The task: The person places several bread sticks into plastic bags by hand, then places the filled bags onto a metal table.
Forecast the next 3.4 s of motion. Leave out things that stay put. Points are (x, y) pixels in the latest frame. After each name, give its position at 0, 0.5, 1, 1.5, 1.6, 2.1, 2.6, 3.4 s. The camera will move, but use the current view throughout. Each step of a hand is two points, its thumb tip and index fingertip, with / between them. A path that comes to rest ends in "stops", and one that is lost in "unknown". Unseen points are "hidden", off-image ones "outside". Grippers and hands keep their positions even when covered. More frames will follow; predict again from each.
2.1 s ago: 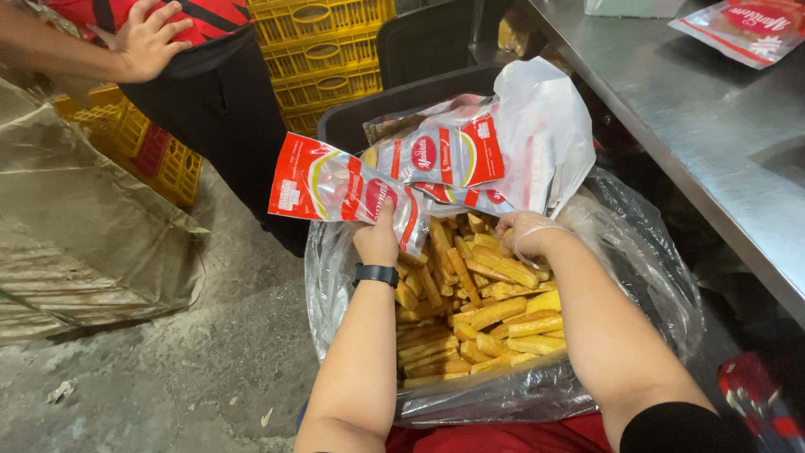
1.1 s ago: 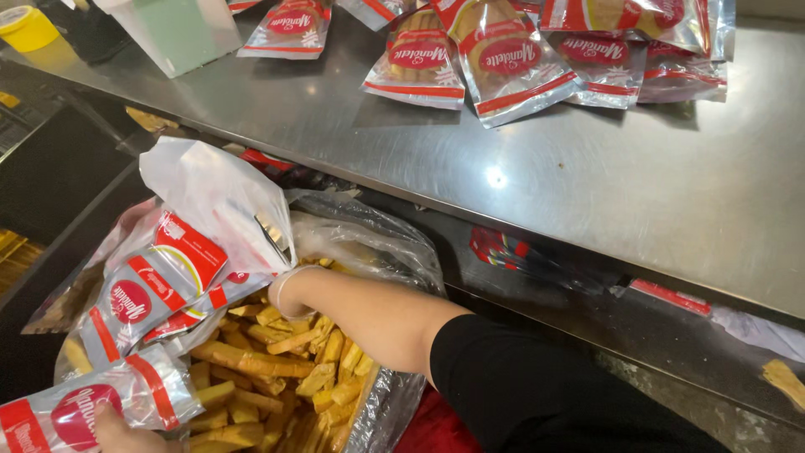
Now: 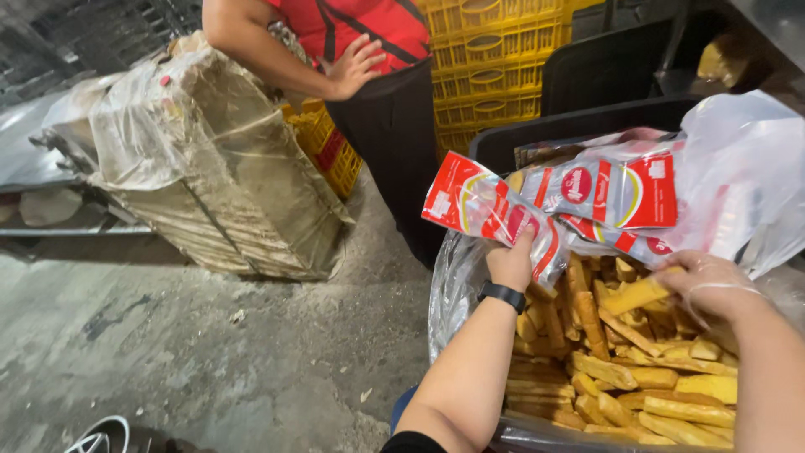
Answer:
bunch of bread sticks: (636, 296) (650, 307) (657, 294) hidden hidden hidden (657, 245) (670, 254)
left hand: (531, 228)/(513, 220) (531, 228)/(508, 218) (531, 227)/(504, 217) (533, 229)/(504, 218) (532, 229)/(503, 218) (531, 228)/(508, 220) (524, 235)/(504, 226) (527, 232)/(497, 220)
right hand: (657, 279)/(658, 271) (662, 291)/(667, 279) (668, 287)/(671, 273) (638, 344)/(638, 320) (614, 350)/(630, 321) (642, 355)/(623, 314) (644, 275)/(654, 220) (657, 256)/(681, 221)

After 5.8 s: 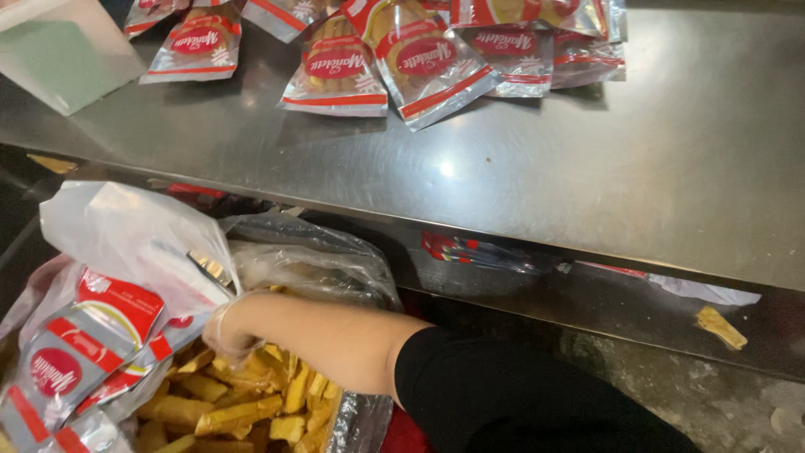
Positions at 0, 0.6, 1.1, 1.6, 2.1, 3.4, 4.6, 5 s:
red and clear plastic bag: (44, 430) outside outside outside (84, 382) (75, 423) outside outside
bunch of bread sticks: hidden (104, 430) outside outside (48, 410) outside outside outside
left hand: outside/(73, 422) outside outside (123, 431)/(134, 403) (206, 378)/(206, 356) outside/(13, 449) outside outside
right hand: (237, 365)/(223, 352) (145, 395)/(115, 389) (124, 451)/(82, 445) (116, 447)/(82, 441) (101, 406)/(67, 394) outside/(41, 440) (207, 415)/(189, 393) (207, 394)/(211, 383)

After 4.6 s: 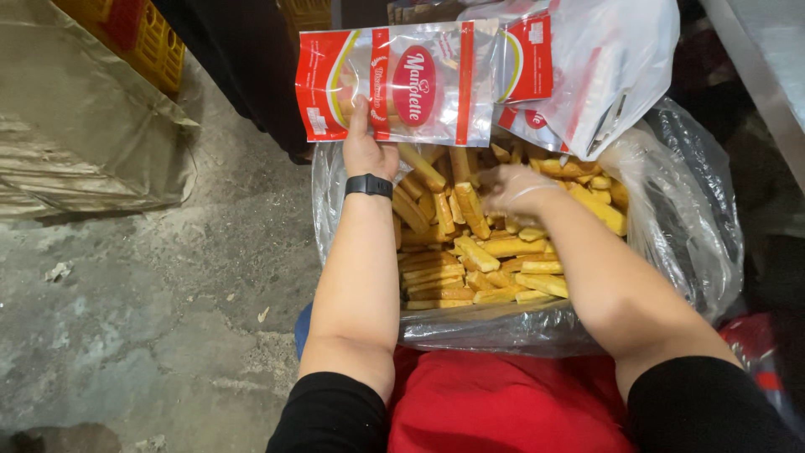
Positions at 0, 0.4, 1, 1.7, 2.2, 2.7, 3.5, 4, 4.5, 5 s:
red and clear plastic bag: (392, 84) (397, 81) (408, 80) (393, 82) (392, 81) (418, 88) (433, 90) (451, 100) (455, 96) (448, 104)
bunch of bread sticks: (371, 101) (375, 96) (382, 95) (368, 95) (369, 93) (392, 95) (400, 99) (415, 104) (431, 104) (424, 109)
bunch of bread sticks: hidden (482, 191) (488, 172) (497, 147) (537, 86) (523, 98) (477, 101) (458, 93) (452, 84) (437, 91)
left hand: (360, 101)/(364, 90) (361, 99)/(363, 87) (370, 95)/(371, 81) (361, 99)/(361, 84) (359, 99)/(359, 86) (379, 101)/(383, 90) (394, 106)/(397, 87) (410, 112)/(408, 91) (431, 117)/(423, 91) (430, 120)/(430, 97)
right hand: (484, 205)/(486, 180) (494, 195)/(495, 192) (474, 191)/(479, 154) (503, 155)/(508, 137) (547, 120)/(560, 77) (542, 120)/(550, 83) (538, 104)/(530, 97) (535, 110)/(522, 100) (512, 119)/(515, 104) (494, 135)/(487, 119)

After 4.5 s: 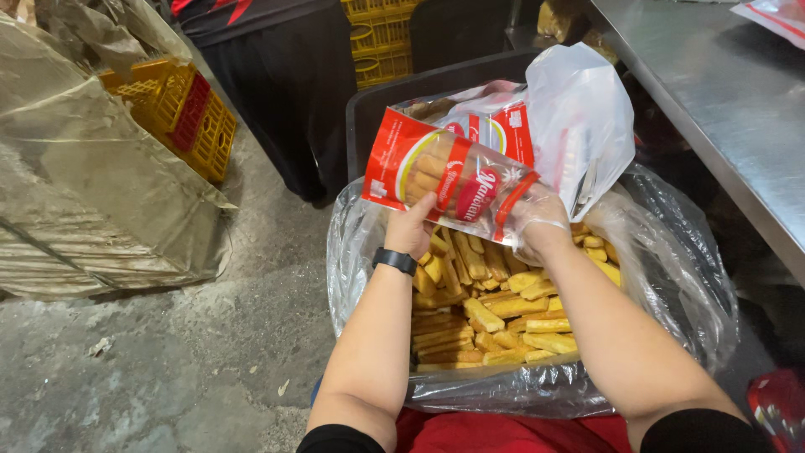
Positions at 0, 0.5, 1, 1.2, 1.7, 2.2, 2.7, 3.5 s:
red and clear plastic bag: (450, 179) (445, 185) (393, 167) (397, 167) (399, 170) (399, 167) (400, 170) (391, 167)
bunch of bread sticks: (430, 186) (425, 190) (369, 182) (373, 184) (374, 186) (375, 182) (377, 184) (370, 182)
bunch of bread sticks: (447, 170) (435, 176) (375, 164) stops
left hand: (430, 196)/(423, 176) (431, 199)/(430, 180) (371, 177)/(381, 166) (373, 178)/(385, 168) (376, 179)/(386, 169) (376, 176)/(385, 168) (377, 178)/(387, 169) (371, 182)/(382, 170)
right hand: (499, 196)/(501, 184) (484, 210)/(478, 197) (527, 243)/(524, 227) (510, 250)/(505, 226) (473, 261)/(490, 247) (491, 263)/(490, 246) (477, 267)/(474, 244) (538, 183)/(536, 171)

